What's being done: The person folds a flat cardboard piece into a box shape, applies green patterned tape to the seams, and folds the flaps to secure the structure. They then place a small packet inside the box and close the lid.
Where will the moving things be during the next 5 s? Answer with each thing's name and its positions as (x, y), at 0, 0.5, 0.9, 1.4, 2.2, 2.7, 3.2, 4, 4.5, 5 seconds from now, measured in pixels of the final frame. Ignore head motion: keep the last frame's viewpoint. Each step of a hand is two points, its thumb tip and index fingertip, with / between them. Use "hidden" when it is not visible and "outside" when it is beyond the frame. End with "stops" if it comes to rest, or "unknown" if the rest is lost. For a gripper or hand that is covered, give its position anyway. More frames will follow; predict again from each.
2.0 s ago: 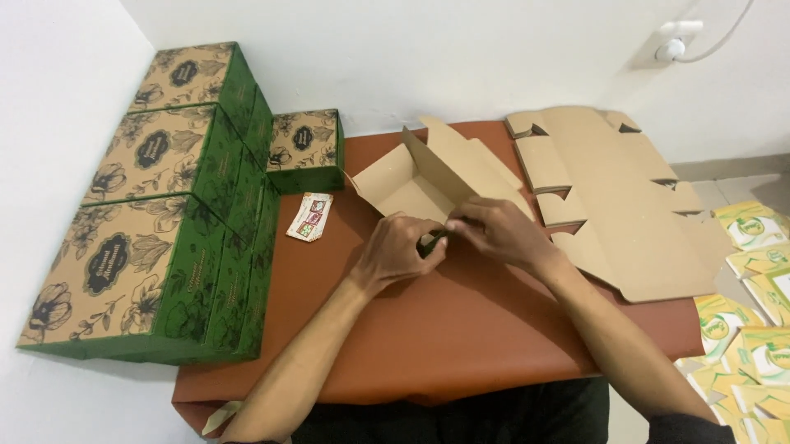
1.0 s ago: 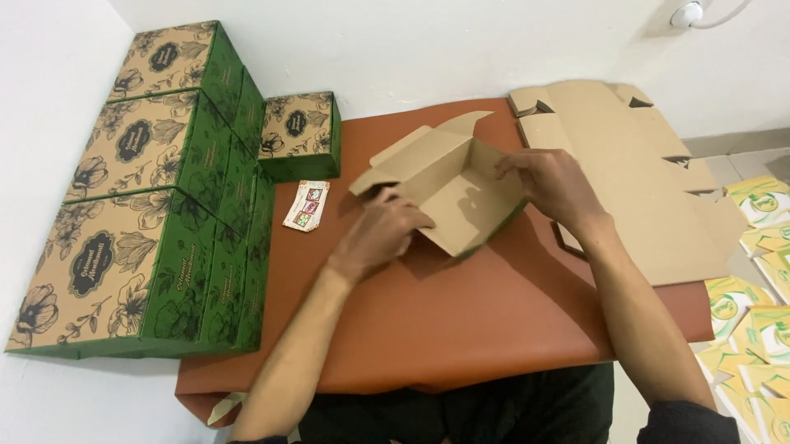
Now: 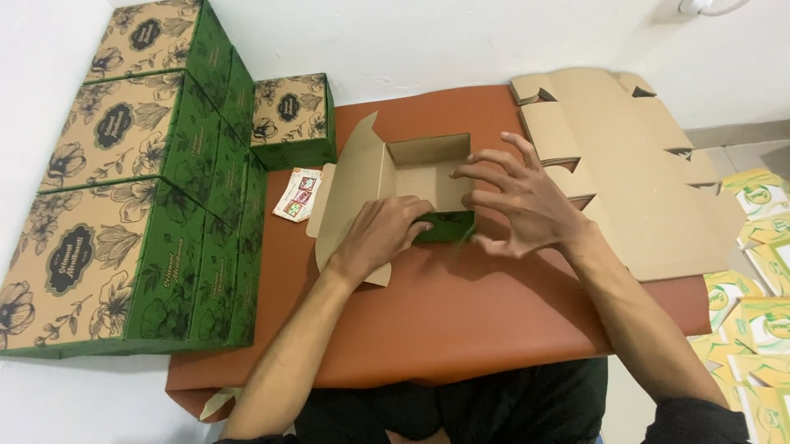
left hand: (426, 226)/(432, 218) (423, 233)/(418, 232) (426, 234)/(422, 234) (421, 236)/(422, 228) (420, 239)/(423, 231) (379, 233)/(407, 240) (412, 240)/(407, 238) (409, 225)/(411, 217) (427, 228)/(423, 225) (439, 226)/(436, 226)
right hand: (478, 236)/(471, 207) (463, 216)/(486, 214) (460, 225)/(470, 216) (457, 222)/(460, 214) (448, 239)/(472, 226) (447, 235)/(458, 224) (447, 231)/(455, 224) (446, 232)/(456, 225) (443, 234)/(452, 228) (455, 217)/(459, 208)

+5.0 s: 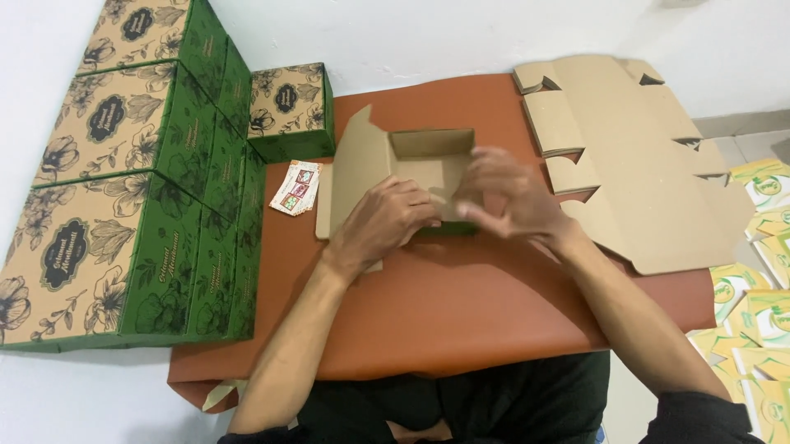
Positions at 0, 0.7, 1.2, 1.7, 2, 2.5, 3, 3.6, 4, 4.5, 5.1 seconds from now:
green and kraft floral cardboard box: (411, 180) (439, 192) (441, 178) (442, 173) (443, 173) (440, 173) (440, 174) (440, 175) (440, 174) (442, 186) (442, 186)
small white printed packet: (296, 187) (296, 187) (296, 187) (296, 187) (296, 187) (296, 187) (307, 179) (305, 177) (345, 173) (427, 165) (444, 168)
left hand: (439, 219)/(435, 219) (429, 228)/(436, 232) (401, 209)/(407, 210) (397, 206)/(402, 208) (388, 198)/(395, 199) (369, 187)/(400, 171) (322, 199)/(308, 196) (308, 215)/(311, 211) (299, 195)/(297, 191) (403, 168)/(421, 155) (420, 178)/(423, 159)
right hand: (455, 210)/(459, 201) (491, 169)/(492, 159) (502, 175)/(507, 164) (508, 171)/(516, 165) (509, 176)/(513, 162) (484, 176)/(483, 169) (500, 153)/(504, 161) (496, 153)/(501, 159) (494, 154)/(496, 160) (482, 162)/(468, 143) (469, 168)/(466, 151)

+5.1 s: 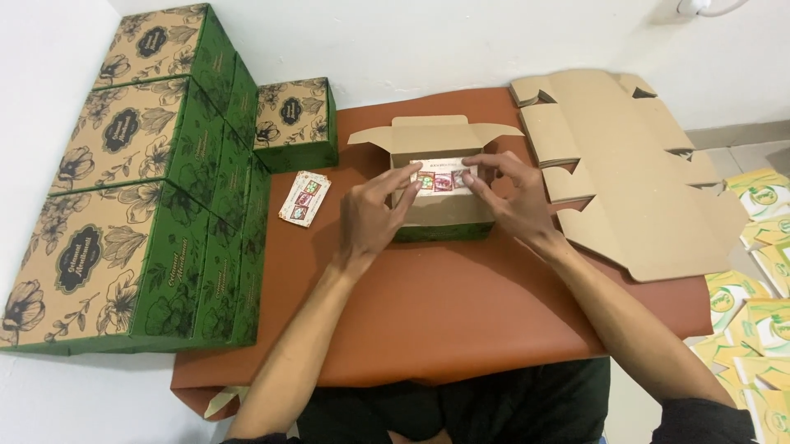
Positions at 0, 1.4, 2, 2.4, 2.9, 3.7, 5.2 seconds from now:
green and kraft floral cardboard box: (441, 197) (428, 176) (418, 166) (429, 176) (431, 186) (433, 190) (426, 189)
small white printed packet: (442, 178) (435, 209) (435, 209) (435, 209) (435, 209) (435, 209) hidden
left hand: (419, 187)/(422, 169) (374, 158)/(353, 120) (343, 144)/(344, 134) (370, 173)/(364, 129) (387, 177)/(385, 144) (395, 201)/(393, 161) (404, 221)/(413, 183)
right hand: (466, 177)/(463, 161) (503, 143)/(502, 122) (500, 146)/(517, 128) (495, 150)/(497, 137) (488, 168)/(488, 129) (476, 182)/(470, 153) (461, 212)/(442, 182)

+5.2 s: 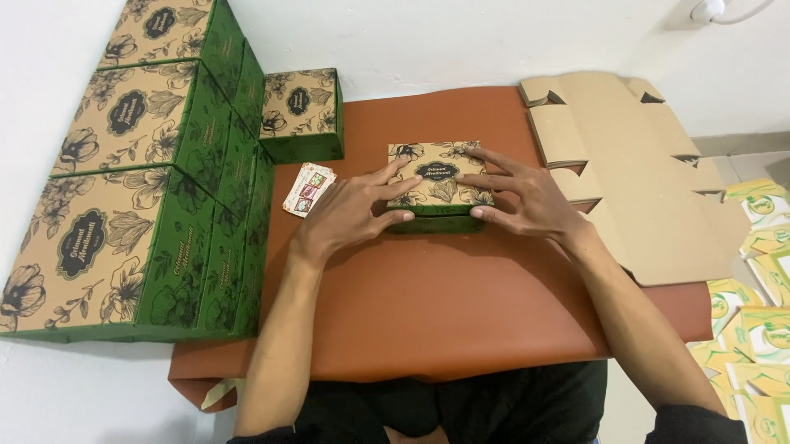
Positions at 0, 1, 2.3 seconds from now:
left hand: (414, 218)/(424, 180) (412, 220)/(423, 185) (404, 215)/(435, 194)
right hand: (472, 211)/(454, 180) (469, 229)/(453, 191) (467, 213)/(453, 199)

